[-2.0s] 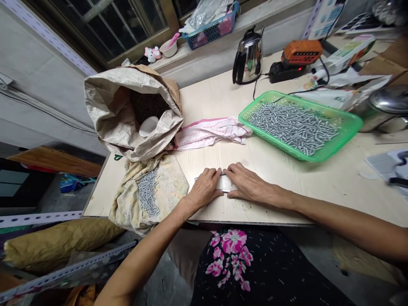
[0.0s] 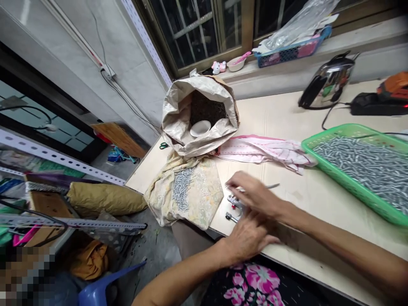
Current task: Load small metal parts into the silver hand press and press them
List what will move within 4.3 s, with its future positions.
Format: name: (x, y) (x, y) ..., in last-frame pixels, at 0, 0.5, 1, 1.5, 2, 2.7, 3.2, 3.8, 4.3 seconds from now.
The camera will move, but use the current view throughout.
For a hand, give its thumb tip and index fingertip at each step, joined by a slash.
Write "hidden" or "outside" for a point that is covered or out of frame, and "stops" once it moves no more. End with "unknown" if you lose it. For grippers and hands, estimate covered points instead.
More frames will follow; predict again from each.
silver hand press pliers: (240, 207) (245, 205) (245, 202) (245, 203) (247, 204) (251, 201) (252, 199) (249, 196) (241, 207)
left hand: (275, 239)/(270, 227) (194, 175)/(195, 179) (230, 204)/(230, 207) (232, 209)/(232, 213) (233, 210)/(230, 215) (254, 214)/(255, 201) (271, 213)/(268, 203) (267, 213)/(269, 201) (272, 236)/(274, 222)
right hand: (232, 189)/(227, 190) (315, 187)/(307, 173) (263, 214)/(262, 218) (269, 213)/(265, 221) (265, 224)/(264, 190) (267, 216)/(261, 192) (267, 211)/(273, 206) (267, 215)/(272, 200) (273, 177)/(271, 176)

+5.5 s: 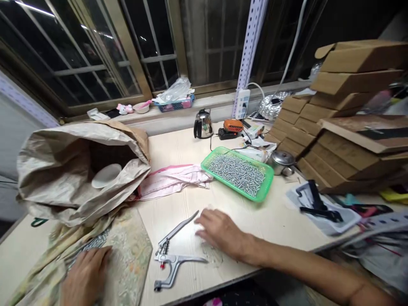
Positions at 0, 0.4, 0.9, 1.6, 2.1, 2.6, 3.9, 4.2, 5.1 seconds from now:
silver hand press pliers: (173, 255) (173, 258) (174, 257) (173, 257) (174, 257) (174, 258) (175, 243) (170, 255) (172, 259)
small metal pin: hidden (158, 272) (160, 277) (160, 280) (161, 281) (161, 282) hidden (156, 277) hidden
left hand: (107, 255)/(111, 252) (159, 268)/(161, 268) (159, 274)/(159, 279) (164, 276)/(156, 293) (164, 276)/(156, 294) (161, 277)/(156, 288) (192, 248)/(191, 237) (205, 280)/(202, 254) (107, 269)/(112, 264)
right hand: (198, 229)/(197, 224) (193, 260)/(197, 264) (197, 258)/(198, 269) (197, 257)/(197, 265) (198, 265)/(186, 224) (197, 259)/(187, 236) (190, 252)/(193, 234) (192, 216)/(194, 216) (163, 222)/(163, 224)

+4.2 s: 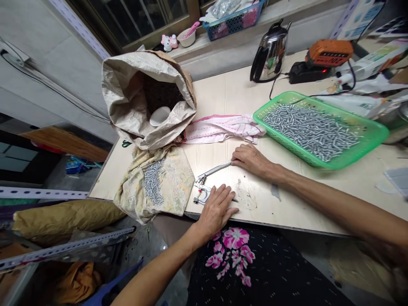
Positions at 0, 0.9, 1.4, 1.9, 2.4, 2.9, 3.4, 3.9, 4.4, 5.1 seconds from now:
small metal pin: hidden hidden hidden (174, 179) (170, 190) (159, 191) (190, 194) (201, 197) stops
left hand: (237, 211)/(238, 195) (166, 180)/(169, 179) (162, 178)/(165, 180) (172, 179)/(173, 180) (175, 192)/(172, 194) (164, 191)/(162, 191) (193, 194)/(190, 194) (204, 196)/(198, 198) (208, 196)/(200, 198) (207, 198)/(200, 199)
right hand: (233, 163)/(235, 164) (209, 158)/(208, 160) (241, 174)/(239, 173) (177, 178)/(178, 176) (170, 189)/(172, 190) (165, 180)/(158, 175) (221, 195)/(224, 196) (227, 190)/(228, 197) stops

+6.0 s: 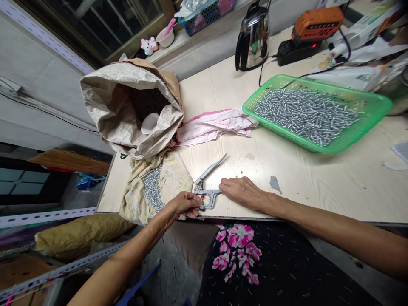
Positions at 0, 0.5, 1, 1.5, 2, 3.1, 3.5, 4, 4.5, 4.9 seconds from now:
small metal pin: (201, 201) (201, 205) (202, 205) (203, 207) (204, 207) hidden hidden (199, 192) hidden hidden
left hand: (207, 203)/(200, 205) (207, 205)/(201, 207) (209, 207)/(201, 209) (210, 209)/(201, 212) (210, 209)/(202, 211) (226, 191)/(228, 178) (227, 182)/(224, 183) (240, 203)/(239, 187) (246, 210)/(241, 197) (248, 212)/(240, 202)
right hand: (225, 190)/(227, 194) (211, 201)/(204, 203) (210, 196)/(204, 196) (220, 173)/(215, 171) (232, 205)/(218, 169) (233, 190)/(231, 182) (230, 178)/(231, 183) (230, 165)/(231, 165) (200, 192)/(200, 195) (197, 197)/(201, 199)

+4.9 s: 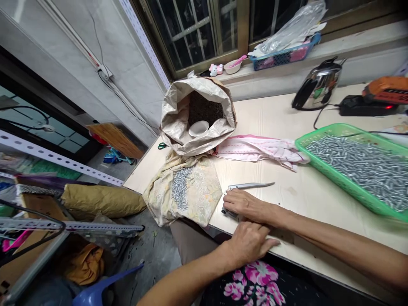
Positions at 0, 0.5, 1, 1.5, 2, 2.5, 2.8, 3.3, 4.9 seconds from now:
silver hand press pliers: (239, 201) (235, 204) (236, 200) (237, 199) (238, 201) (239, 201) (238, 201) (239, 202) (245, 194)
left hand: (280, 246)/(270, 232) (273, 241)/(273, 228) (194, 182)/(193, 183) (207, 187)/(207, 187) (230, 204)/(226, 207) (228, 205)/(225, 209) (228, 208)/(224, 212) (228, 207)/(224, 212) (257, 208)/(260, 197)
right hand: (226, 207)/(229, 211) (224, 192)/(219, 194) (332, 157)/(325, 142) (255, 211)/(256, 213) (259, 211)/(256, 217) (257, 210)/(257, 216) (258, 210)/(257, 216) (260, 220)/(255, 186) (263, 202)/(264, 191)

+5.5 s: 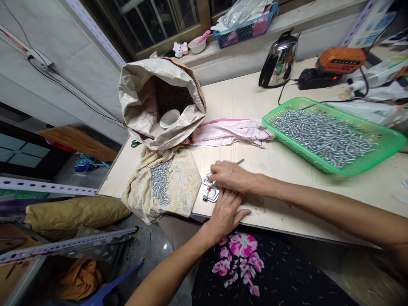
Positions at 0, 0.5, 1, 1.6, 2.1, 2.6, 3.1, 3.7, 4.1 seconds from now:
small metal pin: hidden hidden hidden (178, 177) (178, 178) (178, 180) (178, 182) (193, 182) (205, 190)
left hand: (250, 213)/(247, 194) (229, 199)/(229, 190) (170, 173)/(172, 176) (182, 176)/(182, 178) unknown
right hand: (218, 182)/(217, 182) (199, 167)/(199, 169) (262, 160)/(261, 154) (178, 175)/(178, 177) (175, 177)/(174, 180) (175, 176)/(178, 179) (175, 177)/(179, 183) (193, 180)/(194, 181) (237, 193)/(240, 197)

